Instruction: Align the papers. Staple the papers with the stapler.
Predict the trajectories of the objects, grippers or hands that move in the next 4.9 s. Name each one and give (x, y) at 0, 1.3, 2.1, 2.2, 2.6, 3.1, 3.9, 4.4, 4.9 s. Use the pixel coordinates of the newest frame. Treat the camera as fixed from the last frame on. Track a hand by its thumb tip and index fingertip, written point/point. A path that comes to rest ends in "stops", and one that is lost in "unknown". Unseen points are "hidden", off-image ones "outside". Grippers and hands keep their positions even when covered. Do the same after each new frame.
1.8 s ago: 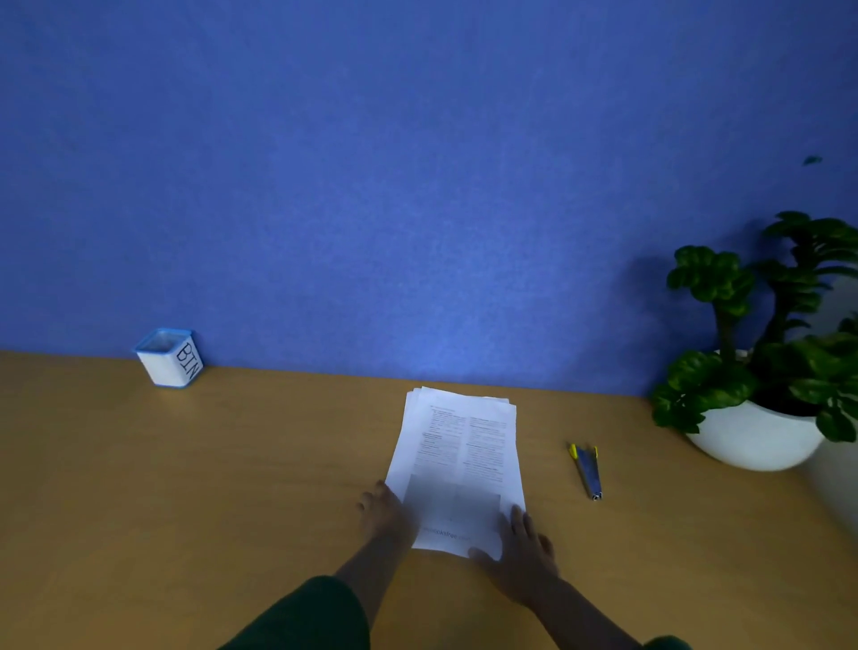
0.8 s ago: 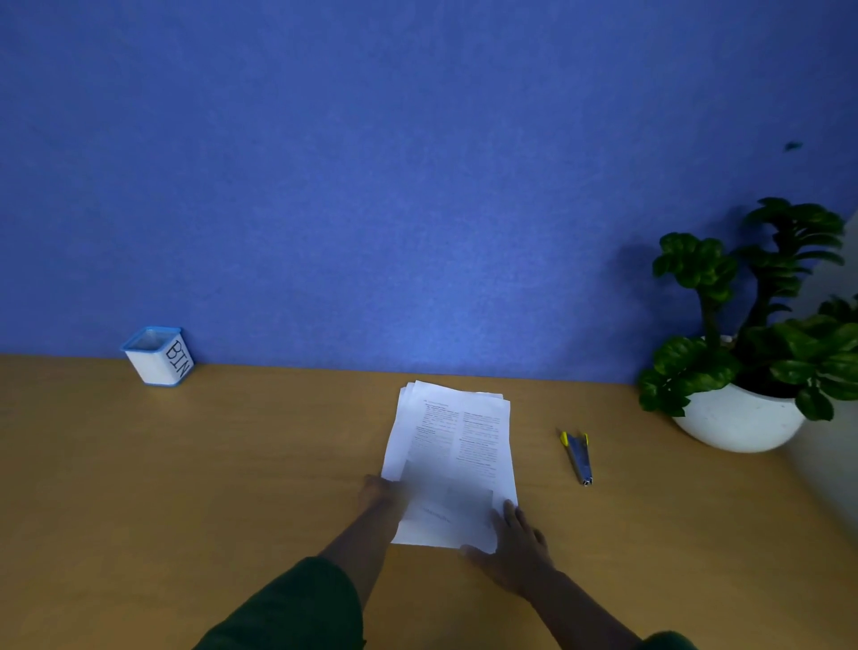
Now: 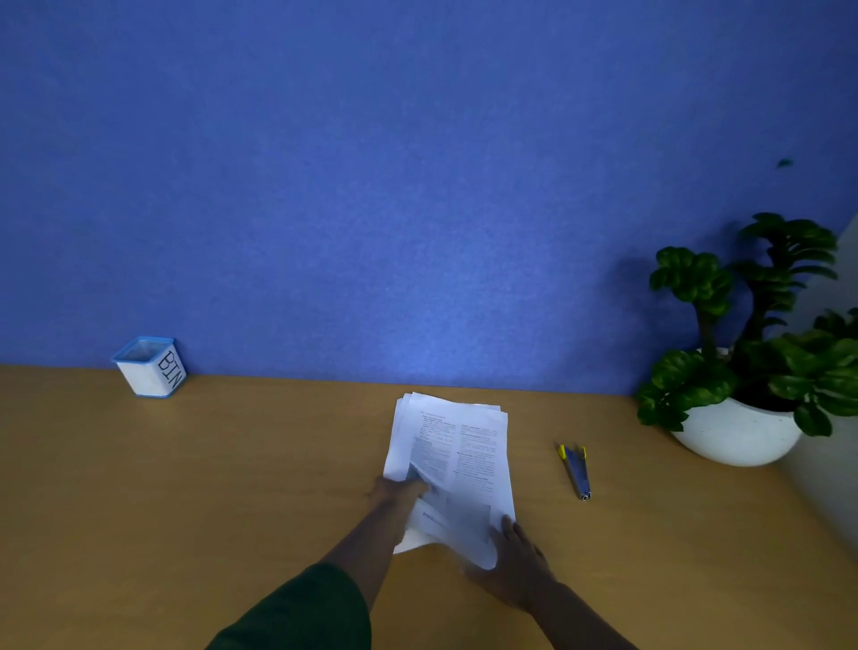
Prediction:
stack of white printed papers: (452, 472) (393, 501) (338, 512) (337, 512) (339, 514) (339, 514) (305, 520) (289, 521) (316, 521)
blue and yellow stapler: (575, 470) (575, 470) (575, 470) (575, 470) (575, 470) (570, 466) (411, 530) (320, 612) (324, 637)
left hand: (431, 487)/(397, 486) (291, 530)/(316, 526) (405, 620)/(397, 553) (406, 618)/(397, 552) (407, 613)/(396, 548) (403, 607)/(389, 545) (350, 642)/(353, 566) (282, 615)/(295, 581) (306, 644)/(326, 570)
right hand: (458, 563)/(489, 516) (468, 539)/(469, 538) (451, 568)/(448, 574) (485, 552)/(482, 554) (592, 501)/(597, 493) (562, 485)/(580, 487) (436, 494)/(419, 509) (324, 611)/(325, 621) (328, 648)/(326, 632)

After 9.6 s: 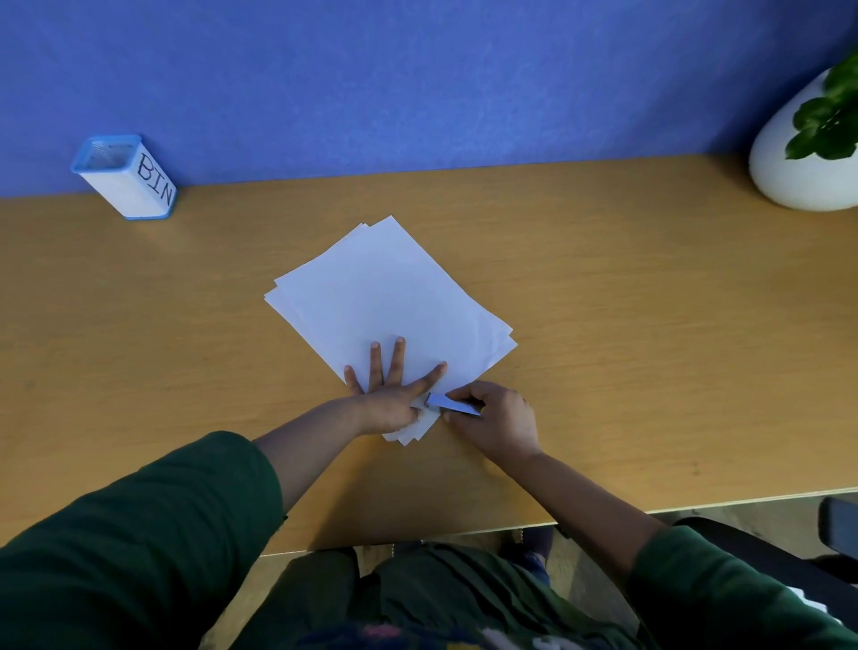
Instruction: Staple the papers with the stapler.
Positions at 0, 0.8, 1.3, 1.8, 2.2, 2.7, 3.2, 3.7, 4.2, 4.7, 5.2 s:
stack of white printed papers: (389, 322) (389, 322) (389, 322) (389, 322) (389, 322) (389, 322) (389, 322) (389, 322) (384, 324) (379, 356) (395, 349)
blue and yellow stapler: (456, 406) (455, 405) (462, 402) (455, 403) (468, 398) (452, 412) (457, 412) (452, 412) (493, 381) (560, 366) (563, 369)
left hand: (416, 406)/(441, 362) (416, 406)/(441, 363) (417, 408)/(439, 361) (416, 406)/(440, 362) (416, 408)/(440, 362) (419, 405)/(440, 362) (417, 411)/(440, 363) (418, 410)/(440, 364) (430, 401)/(436, 350) (495, 341)/(456, 316) (483, 370)/(483, 303)
right hand: (450, 412)/(448, 397) (449, 412)/(448, 396) (454, 410)/(455, 395) (446, 410)/(450, 395) (455, 405)/(459, 396) (453, 415)/(447, 402) (459, 415)/(453, 401) (452, 414)/(446, 404) (480, 387)/(486, 376) (550, 356)/(560, 351) (555, 360)/(563, 351)

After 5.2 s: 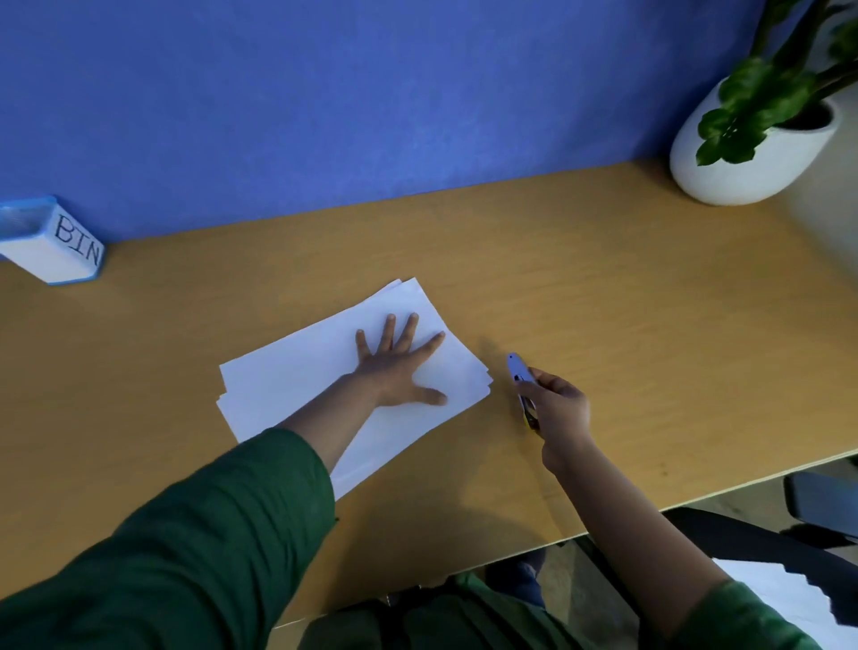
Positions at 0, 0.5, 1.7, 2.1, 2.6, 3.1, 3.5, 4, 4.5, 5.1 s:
stack of white printed papers: (355, 389) (409, 423) (421, 416) stops
blue and yellow stapler: (524, 387) (510, 342) (481, 331) (490, 333) (483, 330) (485, 333) (491, 325) (478, 329) (488, 324) (495, 324)
left hand: (447, 399)/(440, 329) (486, 351)/(433, 309) (485, 369)/(455, 307) stops
right hand: (515, 379)/(522, 369) (507, 350)/(507, 337) (478, 338)/(481, 321) (484, 336)/(490, 325) (478, 333)/(483, 321) (481, 338)/(485, 325) (486, 326)/(489, 316) (477, 339)/(480, 318) (482, 323)/(486, 316) (487, 325)/(493, 317)

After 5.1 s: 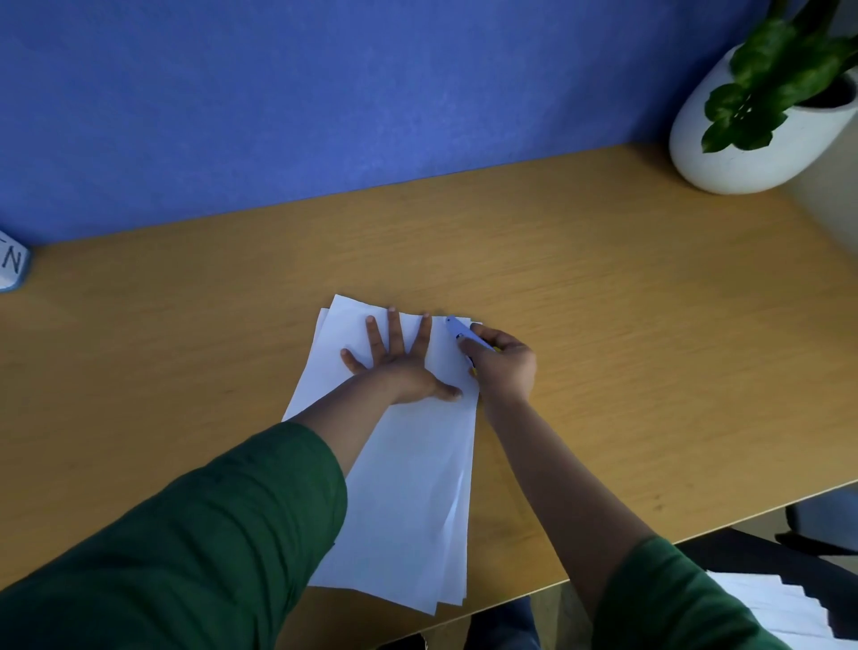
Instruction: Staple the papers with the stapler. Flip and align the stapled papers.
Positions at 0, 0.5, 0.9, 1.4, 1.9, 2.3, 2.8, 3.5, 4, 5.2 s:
stack of white printed papers: (387, 441) (387, 441) (387, 441) (387, 441) (387, 441) (371, 445) (372, 447) (372, 450) (361, 433) (350, 396)
blue and yellow stapler: (471, 338) (560, 331) (580, 333) (585, 327) (594, 333) stops
left hand: (463, 393)/(424, 315) (461, 396)/(422, 316) (459, 396)/(417, 313) (457, 396)/(405, 312) (453, 390)/(406, 331) (461, 410)/(435, 373) (481, 413)/(445, 377) (481, 404)/(446, 361) (463, 384)/(431, 329) (418, 367)/(412, 340)
right hand: (461, 338)/(468, 329) (552, 330)/(561, 319) (575, 330)/(582, 326) (585, 322)/(591, 322) (493, 352)/(503, 321) (458, 374)/(467, 334) (454, 375)/(470, 315) (437, 371)/(460, 316) (445, 361)/(454, 343) (458, 328)/(456, 336)

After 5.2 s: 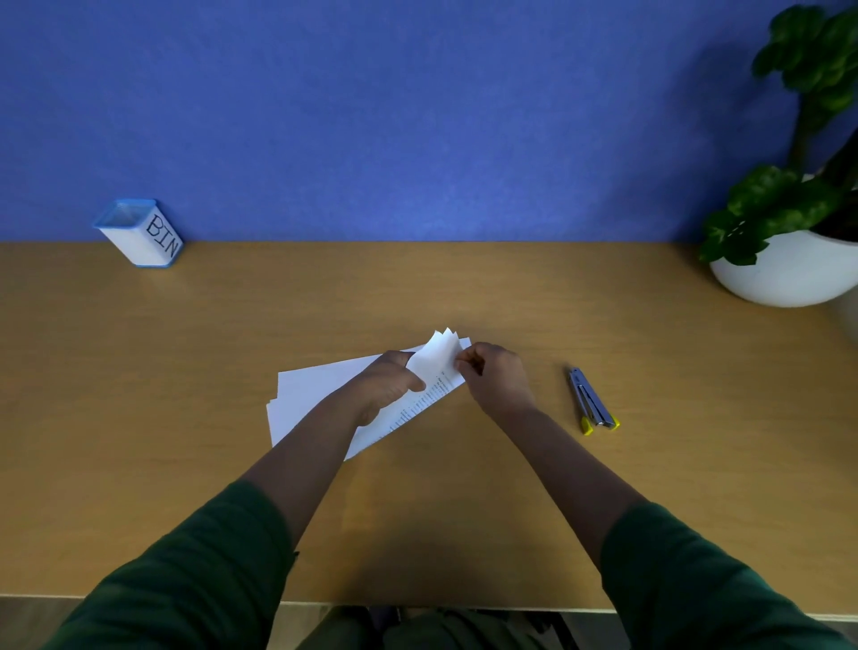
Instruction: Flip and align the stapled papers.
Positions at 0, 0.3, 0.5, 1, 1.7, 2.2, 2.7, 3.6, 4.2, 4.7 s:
stack of white printed papers: (365, 395) (362, 399) (361, 398) (360, 401) (357, 382) (369, 377) (447, 266) (423, 372) stops
left hand: (422, 386)/(426, 365) (430, 380)/(442, 353) (432, 373)/(442, 351) (437, 368)/(446, 354) (436, 363)/(435, 368) (440, 345)/(434, 346) (447, 203)/(433, 193) (355, 302)/(340, 304) (308, 335)/(280, 320) (287, 366)/(249, 344)
right hand: (463, 363)/(460, 369) (460, 362)/(457, 369) (463, 361)/(460, 368) (462, 362)/(467, 370) (464, 364)/(469, 372) (486, 346)/(484, 351) (550, 327)/(539, 331) (503, 362)/(500, 372) (489, 347)/(484, 355) (440, 326)/(435, 339)

